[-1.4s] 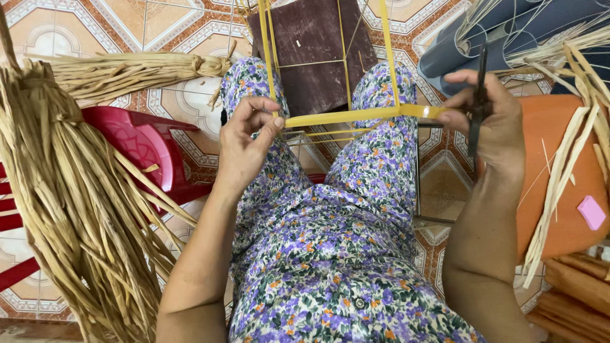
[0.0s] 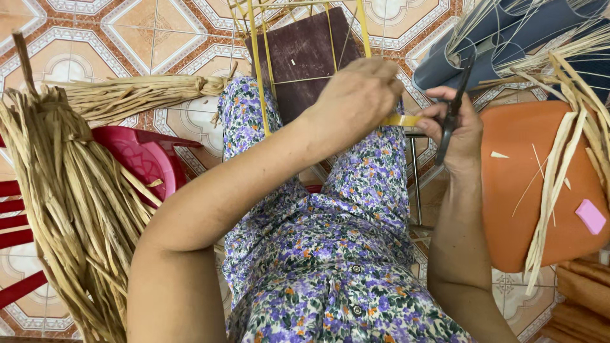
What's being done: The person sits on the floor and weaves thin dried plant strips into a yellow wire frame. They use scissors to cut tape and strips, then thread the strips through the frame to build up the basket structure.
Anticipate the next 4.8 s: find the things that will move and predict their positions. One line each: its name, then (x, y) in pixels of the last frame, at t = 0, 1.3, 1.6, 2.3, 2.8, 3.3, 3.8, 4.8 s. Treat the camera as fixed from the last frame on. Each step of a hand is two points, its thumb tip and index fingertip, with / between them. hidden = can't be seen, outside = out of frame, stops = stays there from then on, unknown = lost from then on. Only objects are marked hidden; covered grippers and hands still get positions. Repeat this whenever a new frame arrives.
yellow wire basket frame: (307, 62) (308, 65) (309, 62) (304, 59) (306, 55) (317, 57) (320, 68) (317, 62)
roll of yellow tape: (408, 121) (419, 109) (427, 110) (408, 5) (215, 32) (222, 51) (225, 78) (326, 118)
large black scissors: (454, 110) (392, 173) (394, 170) (420, 133) (394, 109) (398, 161) (384, 177) (411, 79)
left hand: (386, 101)/(390, 88) (389, 122)/(404, 109) (395, 119)/(409, 109) (402, 16)/(389, 12) (229, 33)/(221, 26) (231, 65)/(230, 60) (248, 98)/(240, 91) (277, 137)/(281, 114)
right hand: (418, 120)/(433, 92) (372, 179)/(373, 173) (373, 177)/(374, 171) (395, 134)/(400, 128) (370, 110)/(372, 97) (374, 148)/(377, 140) (367, 165)/(371, 161) (362, 118)/(351, 69)

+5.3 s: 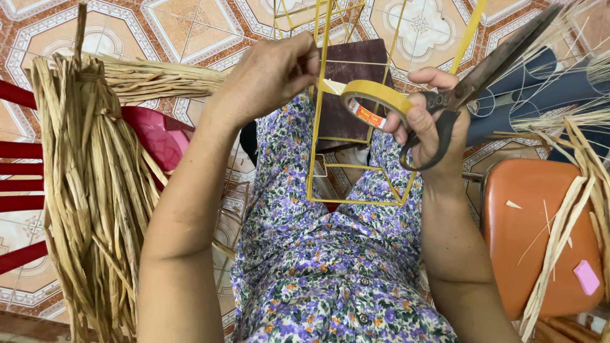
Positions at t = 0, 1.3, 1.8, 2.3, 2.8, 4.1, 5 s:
yellow wire basket frame: (370, 84) (381, 86) (375, 90) (366, 86) (329, 78) (356, 83) (349, 92)
roll of yellow tape: (376, 105) (458, 107) (446, 112) (442, 112) (390, 127) (324, 100) (443, 96)
large black scissors: (457, 97) (512, 99) (499, 107) (491, 104) (433, 74) (355, 68) (481, 78)
left hand: (309, 77)/(304, 65) (315, 71)/(305, 49) (346, 87)/(356, 80) (413, 102)/(418, 90) (379, 126)/(350, 132) (289, 97)/(291, 94) (280, 92)/(280, 97)
right hand: (414, 105)/(417, 79) (472, 103)/(487, 82) (461, 110)/(474, 86) (456, 116)/(462, 94) (399, 107)/(398, 59) (333, 102)/(337, 64) (449, 90)/(469, 73)

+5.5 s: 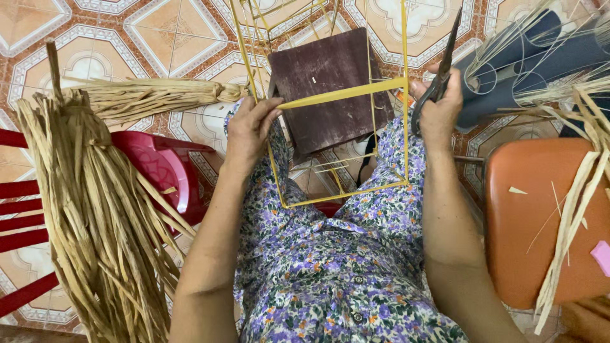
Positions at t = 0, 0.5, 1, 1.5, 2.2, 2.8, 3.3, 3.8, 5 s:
yellow wire basket frame: (332, 93) (328, 92) (318, 93) (321, 98) (340, 94) (336, 102) (340, 111) (339, 114) (326, 104)
roll of yellow tape: (408, 93) (392, 108) (385, 114) (429, 109) (365, 103) (337, 114) (428, 106) (413, 107) (393, 112)
large black scissors: (438, 81) (425, 94) (419, 97) (470, 84) (401, 90) (371, 80) (472, 76) (442, 83) (413, 104)
left hand: (279, 113)/(278, 101) (283, 94)/(273, 67) (368, 94)/(374, 82) (413, 116)/(395, 113) (331, 97)/(317, 101) (297, 117)/(299, 115) (294, 113)/(295, 118) (290, 111)/(287, 112) (373, 102)/(371, 99)
right hand: (412, 83)/(429, 70) (408, 92)/(415, 83) (400, 97)/(406, 89) (436, 103)/(443, 80) (357, 109)/(388, 76) (340, 107)/(348, 76) (432, 98)/(453, 71) (410, 100)/(428, 78) (386, 108)/(398, 103)

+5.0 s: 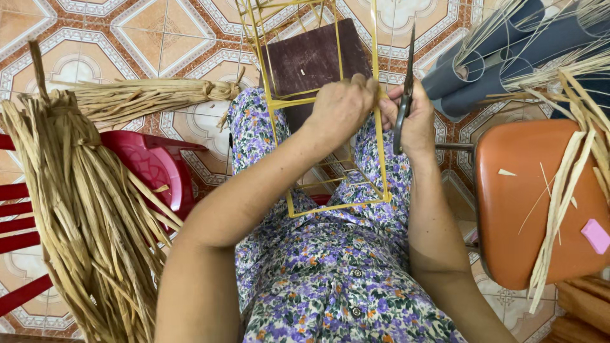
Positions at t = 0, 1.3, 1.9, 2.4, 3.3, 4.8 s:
yellow wire basket frame: (319, 97) (305, 94) (308, 90) (307, 91) (308, 89) (334, 77)
roll of yellow tape: (386, 103) (390, 84) (401, 88) (397, 86) (402, 76) (376, 105)
large black scissors: (406, 93) (422, 162) (395, 137) (390, 126) (387, 118) (504, 84)
left hand: (366, 93)/(363, 90) (361, 82)/(372, 70) (372, 81)/(383, 71) (373, 75)/(383, 58) (386, 70)/(392, 63) (342, 110)/(347, 79)
right hand: (379, 99)/(390, 93) (386, 150)/(389, 145) (369, 145)/(370, 140) (365, 130)/(366, 126) (364, 122)/(364, 127) (394, 103)/(393, 94)

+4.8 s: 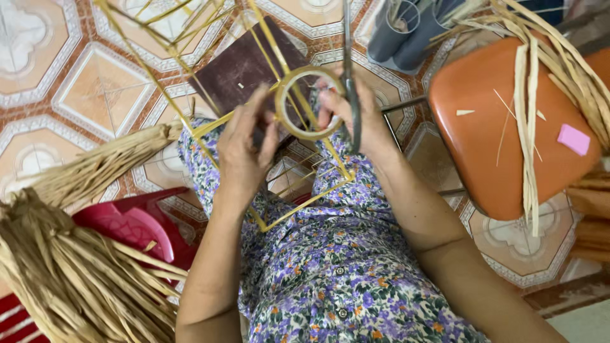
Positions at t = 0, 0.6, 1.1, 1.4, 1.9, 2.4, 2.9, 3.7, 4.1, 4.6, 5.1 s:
yellow wire basket frame: (243, 100) (249, 101) (249, 101) (238, 114) (232, 121) (123, 148) (43, 167) (201, 121) (257, 105) (253, 91) (246, 100)
roll of yellow tape: (310, 103) (439, 89) (498, 120) (488, 127) stops
large black scissors: (350, 86) (469, 103) (543, 132) (530, 133) (517, 132) (515, 144) stops
dark brown wooden stool: (250, 81) (250, 81) (250, 81) (250, 81) (250, 81) (250, 81) (255, 86) (261, 109) (258, 114) stops
left hand: (275, 121)/(266, 92) (264, 133)/(261, 115) (203, 153)/(182, 136) (222, 147)/(233, 130) (224, 144)/(254, 160) (153, 160)/(196, 150) (83, 177)/(120, 158) (156, 106)/(152, 95) (179, 83)/(176, 78) (244, 147)/(259, 129) (269, 172)/(265, 166)
right hand: (325, 96)/(323, 86) (454, 88)/(456, 82) (523, 125)/(547, 121) (517, 133)/(537, 126) (518, 134)/(533, 126) (330, 120)/(333, 111) (301, 107)/(303, 108) (337, 94)/(333, 101) outside (403, 34)/(376, 21) (359, 76)/(352, 56)

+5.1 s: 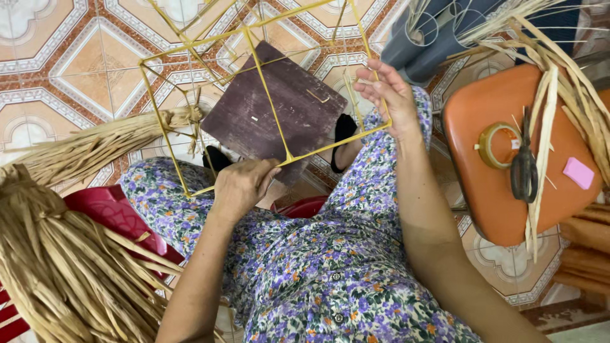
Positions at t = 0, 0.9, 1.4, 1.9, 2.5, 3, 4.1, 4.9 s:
left hand: (279, 170)/(275, 163) (267, 171)/(256, 176) (186, 164)/(166, 151) (180, 175)/(203, 180) (182, 171)/(206, 182) (182, 171)/(206, 178) (185, 169)/(206, 174) (169, 175)/(156, 163)
right hand: (375, 83)/(370, 62) (373, 84)/(372, 67) (381, 81)/(381, 67) (378, 84)/(378, 70) (379, 83)/(377, 70) (379, 82)/(377, 70) (379, 81)/(376, 68) (297, 131)/(289, 115)

